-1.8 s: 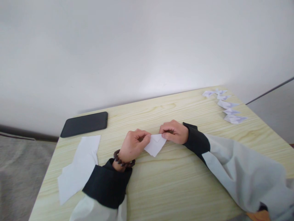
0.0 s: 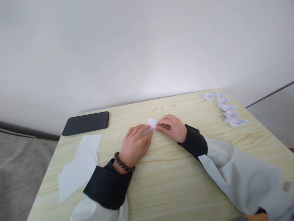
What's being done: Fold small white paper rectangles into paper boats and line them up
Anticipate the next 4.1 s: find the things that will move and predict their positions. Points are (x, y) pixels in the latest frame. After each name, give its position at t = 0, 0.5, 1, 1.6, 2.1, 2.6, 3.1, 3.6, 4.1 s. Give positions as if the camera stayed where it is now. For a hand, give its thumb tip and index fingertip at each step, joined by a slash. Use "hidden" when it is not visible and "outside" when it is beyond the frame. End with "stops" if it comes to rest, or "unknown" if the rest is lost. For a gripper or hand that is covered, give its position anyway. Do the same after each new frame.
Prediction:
right hand: (155, 128)/(157, 128) (157, 127)/(157, 129) (156, 125)/(159, 126) (158, 125)/(157, 124) (158, 125)/(158, 124) (159, 127)/(156, 122) stops

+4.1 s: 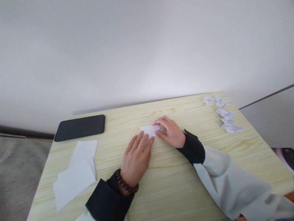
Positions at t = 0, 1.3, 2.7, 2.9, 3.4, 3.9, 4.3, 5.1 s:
small folded white paper: (149, 131) (150, 131) (150, 137) (151, 137) (150, 137) (150, 137) (152, 136) (153, 140)
left hand: (149, 148)/(154, 139) (148, 149)/(155, 140) (147, 141)/(145, 132) (147, 141)/(147, 134) (147, 141)/(149, 134) (148, 143)/(150, 137) (148, 140)/(148, 138) (149, 142)/(148, 138)
right hand: (156, 131)/(153, 126) (156, 132)/(153, 125) (154, 139)/(152, 133) (154, 139)/(152, 134) (154, 139)/(151, 137) (156, 140)/(152, 138) (160, 136)/(159, 138) (157, 139)/(155, 130)

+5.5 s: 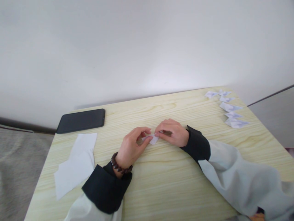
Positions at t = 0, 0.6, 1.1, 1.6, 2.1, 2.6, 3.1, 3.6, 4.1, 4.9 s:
left hand: (151, 137)/(151, 132) (151, 139)/(152, 139) (149, 141)/(153, 138) (151, 140)/(151, 141) (150, 140)/(153, 142) (149, 141)/(151, 146) (151, 143)/(154, 141) (148, 143)/(151, 146) (149, 142)/(154, 137) (147, 142)/(151, 139)
right hand: (156, 135)/(156, 135) (156, 137)/(159, 139) (157, 137)/(162, 139) (160, 140)/(168, 143) (162, 139)/(170, 143) (160, 137)/(168, 140) (158, 140)/(165, 142) (161, 139)/(164, 143) (160, 137)/(166, 140) (162, 136)/(166, 141)

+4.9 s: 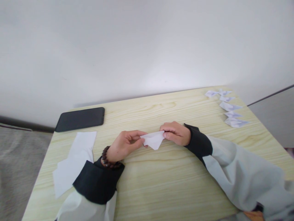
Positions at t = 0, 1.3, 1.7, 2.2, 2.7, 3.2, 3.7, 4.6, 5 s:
small folded white paper: (153, 139) (152, 133) (149, 128) stops
left hand: (146, 141)/(150, 138) (148, 134)/(149, 133) (143, 133)/(147, 131) (144, 132)/(146, 129) (145, 133)/(146, 131) (145, 132)/(146, 131) (145, 131)/(145, 132) (145, 133)/(150, 131) (148, 134)/(150, 131)
right hand: (162, 135)/(165, 139) (159, 132)/(158, 133) (159, 129)/(155, 131) (158, 127)/(154, 127) (157, 130)/(156, 130) (157, 128)/(157, 129) (158, 128)/(153, 129) (165, 130)/(159, 134) (159, 134)/(156, 131)

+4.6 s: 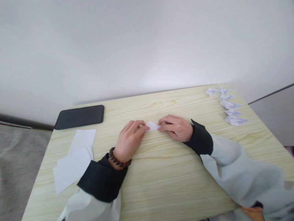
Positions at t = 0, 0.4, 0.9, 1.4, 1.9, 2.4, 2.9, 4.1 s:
small folded white paper: (153, 126) (151, 127) (152, 129) (153, 130) (150, 131) (154, 133) stops
left hand: (145, 131)/(149, 129) (148, 132)/(150, 129) (150, 134)/(153, 133) (149, 133)/(150, 132) (149, 134)/(149, 130) (152, 135)/(154, 135) (148, 134)/(150, 133) (147, 133)/(150, 134)
right hand: (165, 128)/(159, 132) (158, 132)/(156, 129) (157, 132)/(154, 132) (158, 132)/(155, 132) (158, 130)/(156, 128) (156, 134)/(156, 135) stops

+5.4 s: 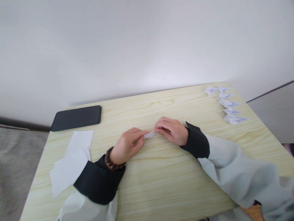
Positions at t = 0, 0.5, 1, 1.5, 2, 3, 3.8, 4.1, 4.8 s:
small folded white paper: (151, 134) (149, 133) (150, 132) (150, 129) (149, 133) (148, 131) (152, 129) (152, 129) (150, 127)
left hand: (143, 137)/(152, 133) (142, 139)/(152, 133) (145, 132)/(149, 131) (139, 130)/(146, 128) (146, 131)/(147, 122) (148, 133)/(146, 132) (149, 137)/(151, 134) (149, 137)/(151, 134) (145, 131)/(148, 124)

